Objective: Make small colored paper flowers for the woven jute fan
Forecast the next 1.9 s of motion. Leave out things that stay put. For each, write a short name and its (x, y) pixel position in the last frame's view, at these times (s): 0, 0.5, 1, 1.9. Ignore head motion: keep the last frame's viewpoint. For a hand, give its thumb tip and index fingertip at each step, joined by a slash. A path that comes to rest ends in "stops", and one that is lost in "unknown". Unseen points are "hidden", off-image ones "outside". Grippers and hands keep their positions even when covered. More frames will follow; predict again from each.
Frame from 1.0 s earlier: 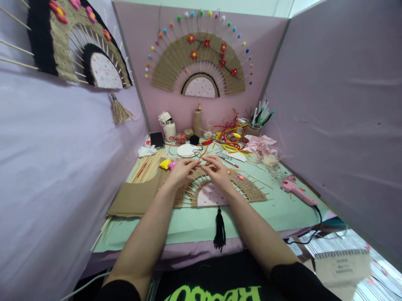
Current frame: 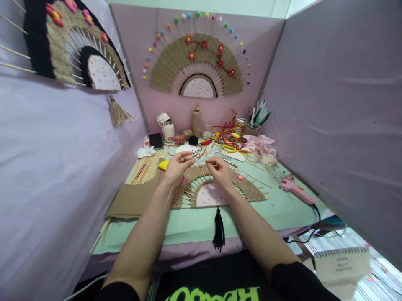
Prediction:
left hand: (195, 159)/(192, 153) (196, 160)/(196, 154) (186, 157)/(196, 155) (187, 154)/(200, 157)
right hand: (208, 163)/(205, 162) (206, 164)/(204, 161) (202, 167)/(198, 160) (201, 168)/(197, 162)

